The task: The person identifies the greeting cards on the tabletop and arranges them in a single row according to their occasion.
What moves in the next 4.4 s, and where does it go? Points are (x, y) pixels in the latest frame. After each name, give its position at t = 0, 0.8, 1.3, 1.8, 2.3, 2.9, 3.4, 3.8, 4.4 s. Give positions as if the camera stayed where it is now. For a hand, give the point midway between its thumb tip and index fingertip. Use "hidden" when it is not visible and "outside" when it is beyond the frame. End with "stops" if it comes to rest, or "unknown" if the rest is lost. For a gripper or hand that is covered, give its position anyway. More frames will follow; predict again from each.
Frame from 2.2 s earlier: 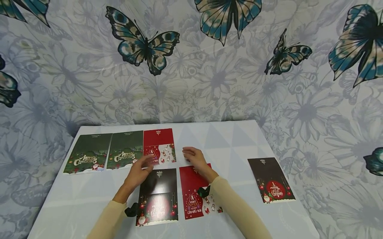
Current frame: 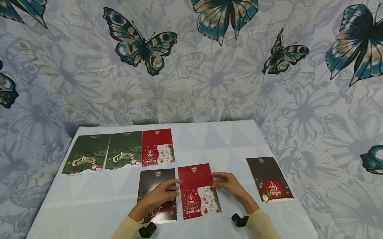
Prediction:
red Christmas card: (199, 191) (198, 190) (199, 187) (199, 183) (197, 175) (193, 166) (192, 162) (192, 156) (191, 152)
left hand: (180, 189) (179, 188) (179, 186) (178, 182) (177, 176) (178, 174) (176, 172) (176, 169) (175, 166)
right hand: (212, 181) (212, 181) (213, 180) (213, 176) (211, 173) (208, 164) (206, 160) (206, 156) (204, 152)

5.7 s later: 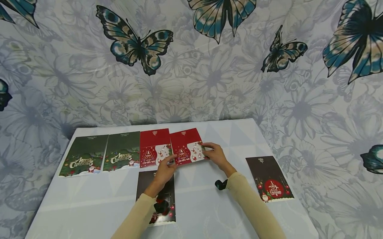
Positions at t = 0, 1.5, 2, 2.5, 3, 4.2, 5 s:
left hand: (176, 161) (176, 158) (176, 158) (173, 159) (148, 166) (132, 195) (135, 195)
right hand: (202, 149) (203, 150) (203, 150) (203, 151) (201, 157) (182, 187) (175, 191)

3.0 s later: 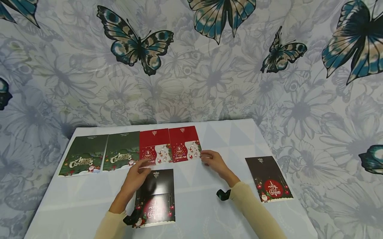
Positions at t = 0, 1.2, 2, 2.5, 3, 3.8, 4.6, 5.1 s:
dark brown Christmas card: (156, 197) (156, 197) (154, 196) (154, 197) (156, 197) (163, 192) (171, 184) (176, 179)
left hand: (148, 166) (132, 195) (135, 195) (135, 195) (135, 196) (143, 192) (150, 184) (156, 180)
right hand: (201, 157) (181, 187) (175, 191) (174, 192) (175, 192) (180, 187) (188, 178) (193, 174)

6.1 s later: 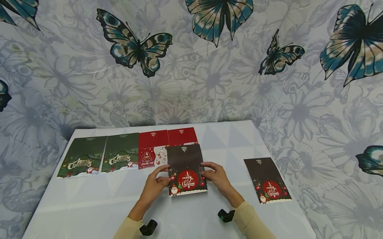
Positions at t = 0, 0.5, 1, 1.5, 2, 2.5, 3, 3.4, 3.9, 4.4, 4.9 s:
dark brown Christmas card: (187, 169) (194, 161) (200, 153) (207, 148) (209, 145) (212, 142) stops
left hand: (169, 173) (179, 170) (186, 163) (194, 159) (199, 157) (203, 154) stops
right hand: (201, 170) (208, 163) (214, 154) (221, 150) (225, 147) (227, 144) (230, 145) stops

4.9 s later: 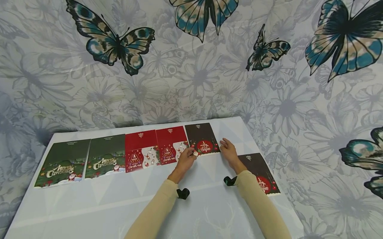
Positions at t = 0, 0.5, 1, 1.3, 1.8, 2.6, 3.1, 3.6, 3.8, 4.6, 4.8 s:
dark brown Christmas card: (259, 173) (259, 173) (259, 173) (259, 173) (255, 175) (256, 176) (253, 175) (249, 170) (247, 167) (236, 152) (235, 150)
left hand: (195, 153) (203, 156) (217, 162) (226, 168) (237, 176) (244, 182) (243, 181) (240, 179) (236, 176) (225, 163) (223, 160)
right hand: (222, 143) (229, 144) (245, 149) (252, 153) (262, 160) (268, 168) (266, 168) (264, 168) (263, 166) (252, 156) (250, 153)

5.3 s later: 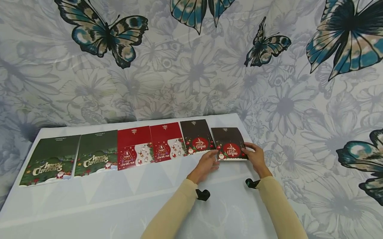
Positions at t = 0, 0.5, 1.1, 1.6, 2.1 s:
dark brown Christmas card: (229, 143) (227, 139) (226, 137) (224, 134) (225, 133)

